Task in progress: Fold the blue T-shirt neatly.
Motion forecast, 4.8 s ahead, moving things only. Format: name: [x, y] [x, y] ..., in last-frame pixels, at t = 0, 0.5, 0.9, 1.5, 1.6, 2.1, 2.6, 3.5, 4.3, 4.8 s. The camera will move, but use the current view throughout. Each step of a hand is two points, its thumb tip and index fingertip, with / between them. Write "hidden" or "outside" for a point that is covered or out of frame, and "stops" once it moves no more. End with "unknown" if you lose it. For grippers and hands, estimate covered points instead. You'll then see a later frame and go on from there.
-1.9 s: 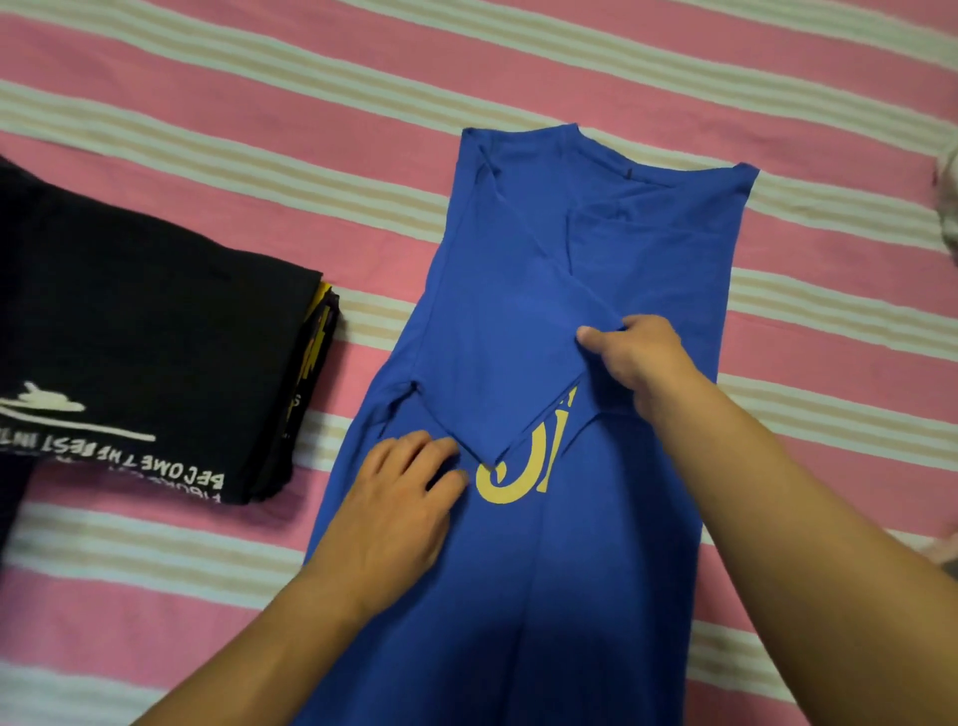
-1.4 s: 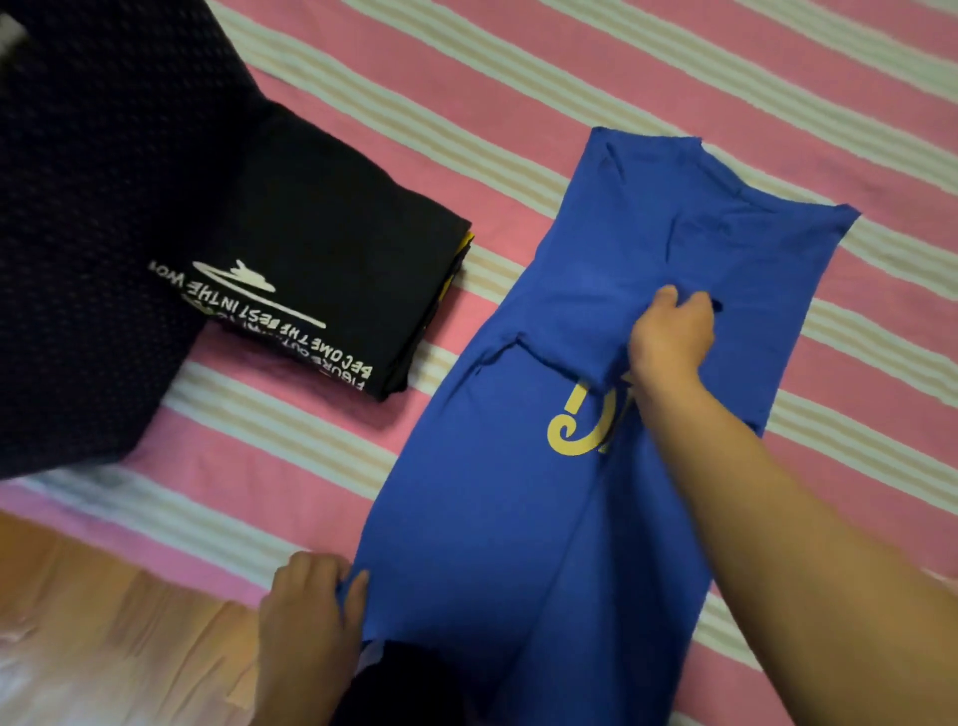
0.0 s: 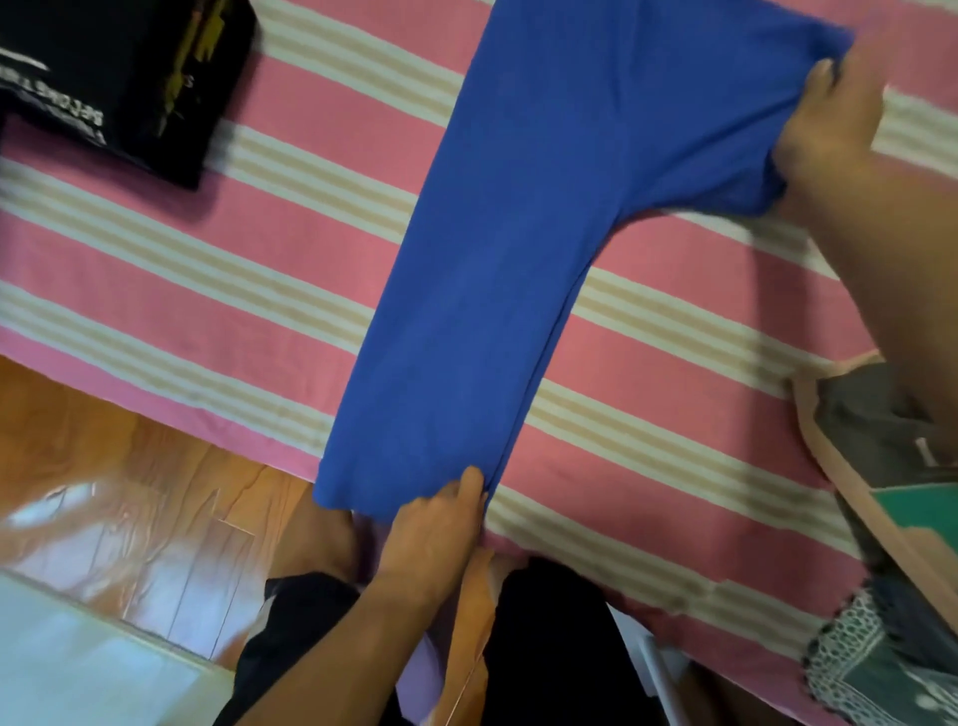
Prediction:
blue T-shirt: [531, 195] [523, 216] [519, 242] [518, 263] [518, 263] [554, 187] [551, 184] [540, 199] [547, 183] [546, 177]
left hand: [483, 491]/[470, 494] [339, 484]/[328, 478] [316, 484]/[299, 501] [434, 274]/[425, 278] [488, 159]/[489, 157] outside outside outside outside outside
right hand: [836, 73]/[816, 85] [631, 295]/[634, 296] [475, 513]/[474, 534] [672, 323]/[663, 335] [757, 221]/[741, 241] [821, 97]/[816, 100] [794, 134]/[780, 140] outside outside outside

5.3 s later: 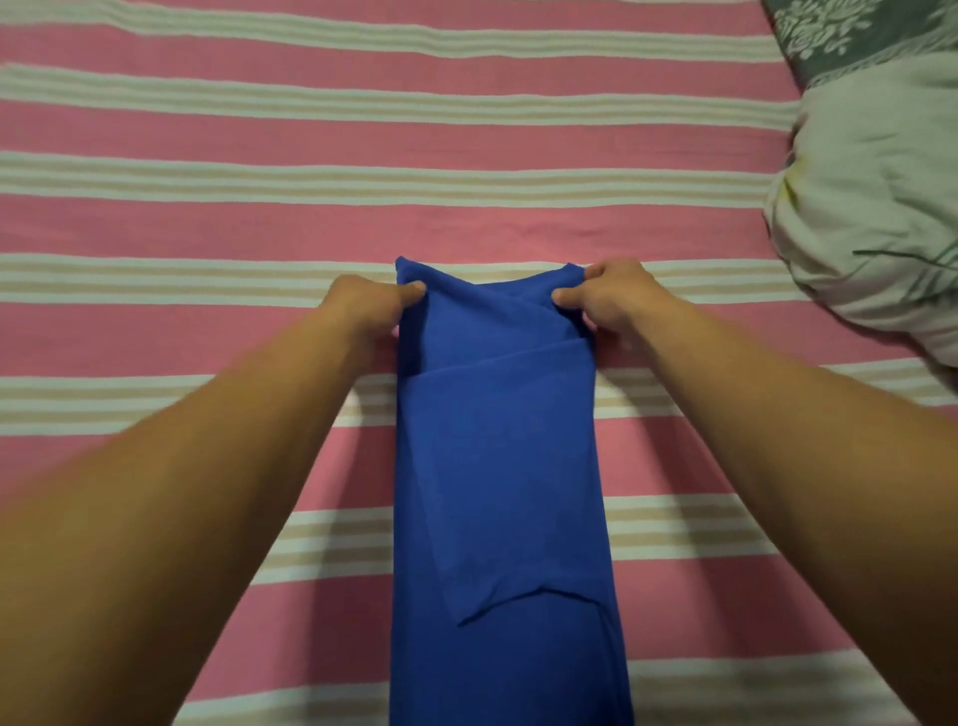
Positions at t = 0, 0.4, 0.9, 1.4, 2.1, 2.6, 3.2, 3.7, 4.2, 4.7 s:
blue T-shirt: [501, 524] [508, 668] [509, 704] [508, 700] [506, 638] outside [510, 705] [512, 703] outside outside
left hand: [423, 292]/[416, 306] [366, 559]/[386, 536] [392, 641]/[387, 647] [509, 554]/[492, 470] outside outside outside outside outside outside
right hand: [554, 297]/[560, 298] [623, 553]/[624, 527] [618, 623]/[628, 623] [523, 542]/[524, 464] outside outside outside outside outside outside

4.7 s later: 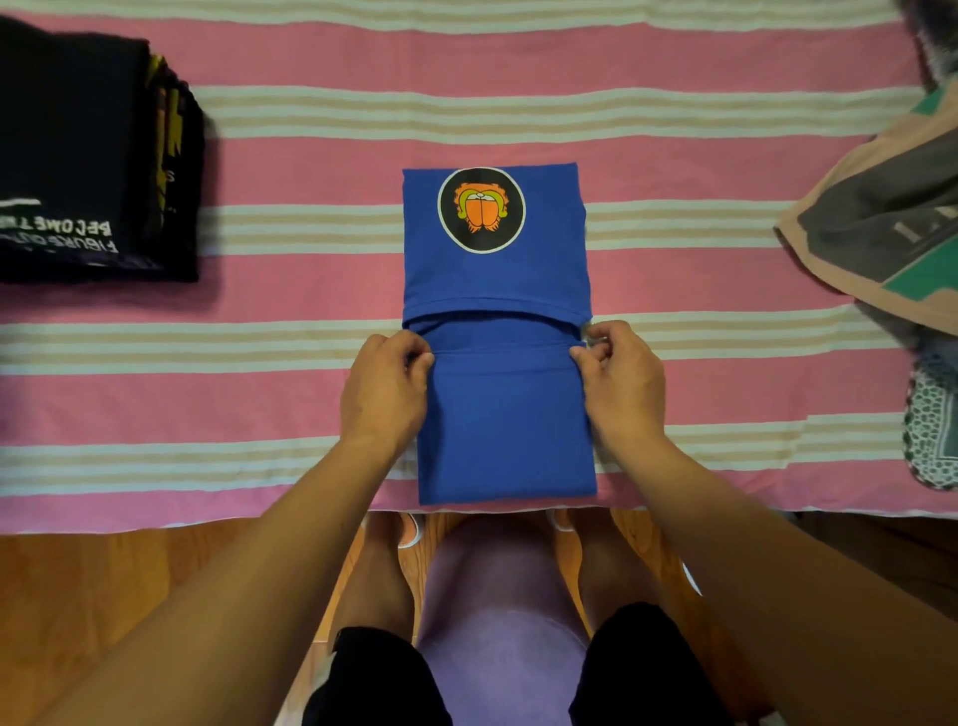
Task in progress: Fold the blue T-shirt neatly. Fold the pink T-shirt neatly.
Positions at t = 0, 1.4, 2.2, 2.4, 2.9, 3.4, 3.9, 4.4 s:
blue T-shirt: [498, 334] [507, 359] [500, 328] [503, 331] [418, 330] outside [38, 136] outside
left hand: [421, 349]/[427, 355] [421, 413]/[452, 389] [505, 324]/[499, 275] [468, 316]/[455, 268] [338, 314]/[350, 273] outside [0, 112]/outside [502, 281]/[479, 243]
right hand: [579, 344]/[587, 334] [591, 400]/[566, 381] [515, 308]/[535, 253] [536, 306]/[565, 249] [469, 298]/[457, 288] [48, 97]/[86, 93] [54, 127]/[59, 49] [686, 392]/[678, 338]

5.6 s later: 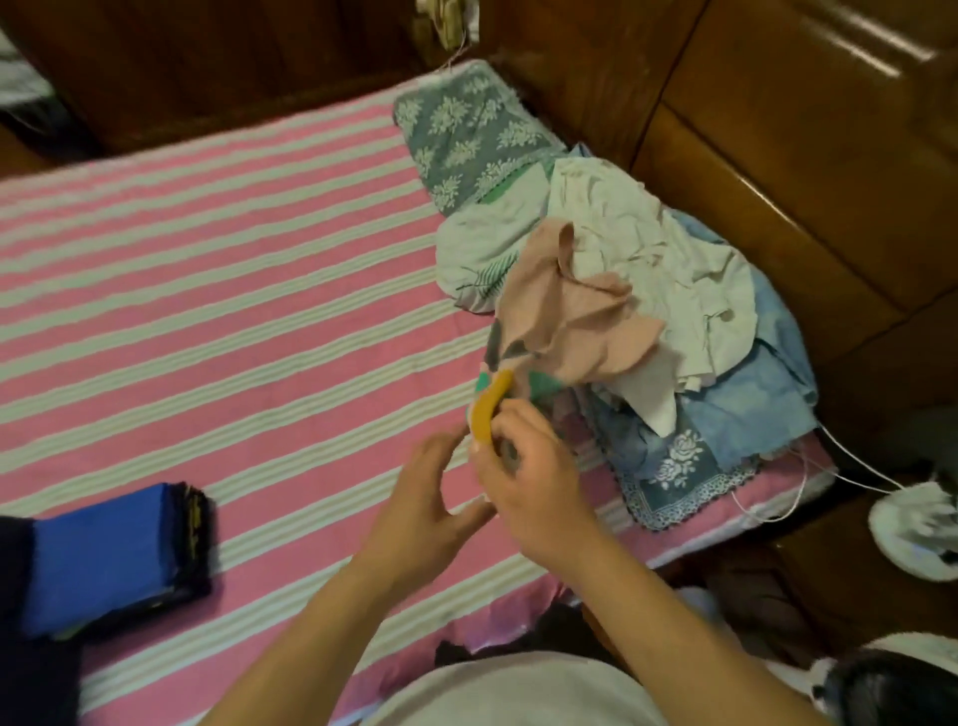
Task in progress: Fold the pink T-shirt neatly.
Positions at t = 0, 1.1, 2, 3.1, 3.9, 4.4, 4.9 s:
pink T-shirt with printed letters: [554, 322] [254, 287] [290, 492] [272, 494] [287, 513] [311, 450] [333, 440]
left hand: [499, 489]/[483, 433] outside [92, 472]/[124, 449] [138, 424]/[159, 428] [163, 447]/[177, 431] [124, 546]/[154, 538] [97, 509]/[99, 501]
right hand: [486, 435]/[499, 461] outside [234, 334]/[209, 351] [197, 384]/[185, 411] [190, 429]/[222, 435] [368, 193]/[361, 232] [540, 331]/[534, 327]

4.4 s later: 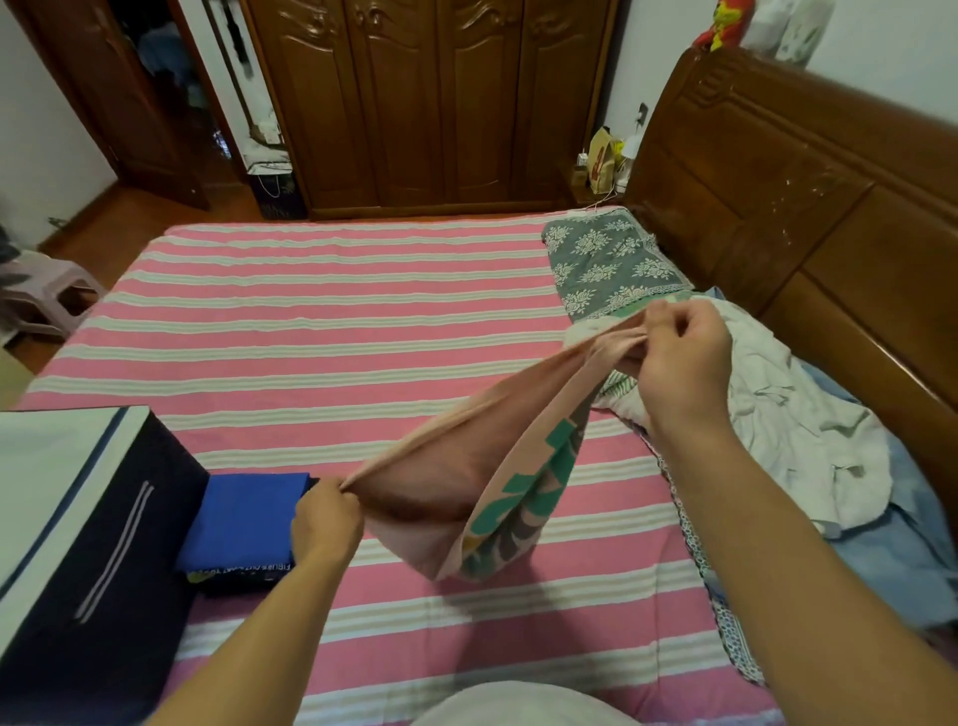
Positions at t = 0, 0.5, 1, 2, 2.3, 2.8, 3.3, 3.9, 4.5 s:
pink T-shirt with printed letters: [486, 472] [495, 471] [495, 583] [491, 569] [489, 597] [488, 605] [490, 579] [490, 614] [453, 207]
left hand: [333, 502]/[354, 504] [331, 466]/[340, 459] [303, 666]/[322, 641] [275, 655]/[300, 612] [285, 710]/[310, 685] [289, 710]/outside [287, 677]/[299, 640] outside [133, 97]/[154, 83]
right hand: [657, 293]/[641, 315] [713, 423]/[708, 418] [728, 659]/[734, 667] [693, 616]/[676, 587] [696, 641]/[680, 627] [697, 701]/[676, 687] [704, 633]/[697, 612] [697, 702]/[678, 698] [749, 124]/[741, 107]

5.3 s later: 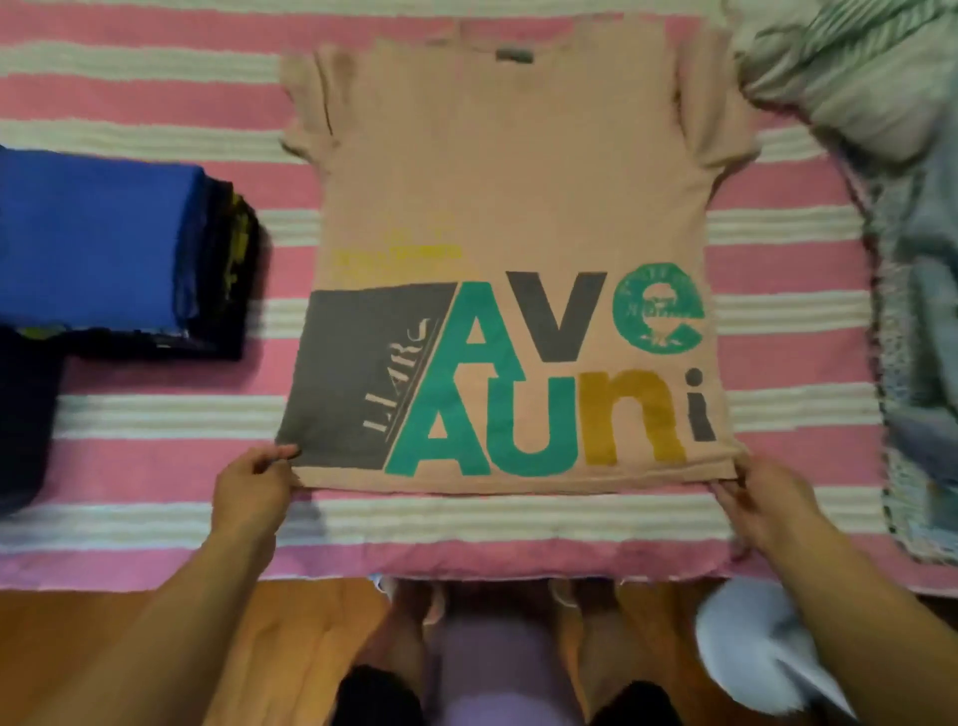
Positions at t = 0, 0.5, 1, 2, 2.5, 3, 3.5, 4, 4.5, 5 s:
pink T-shirt with printed letters: [512, 262] [510, 290] [509, 307] [570, 242] [571, 248] [560, 242] [496, 323] [516, 300] [477, 293] [459, 299]
left hand: [283, 478]/[300, 455] [249, 511]/[265, 493] [353, 460]/[339, 476] [577, 116]/[578, 64] [639, 120]/[640, 80] [607, 90]/[607, 98] [593, 163]/[579, 144] [605, 169]/[604, 163] [478, 108]/[494, 65] [422, 144]/[408, 75]
right hand: [734, 459]/[722, 450] [786, 519]/[782, 497] [746, 451]/[751, 454] [780, 178]/[779, 198] [775, 175]/[771, 196] [737, 82]/[737, 50] [735, 391]/[738, 394] [714, 471]/[729, 479] [549, 506]/[572, 509] [482, 518]/[497, 523]

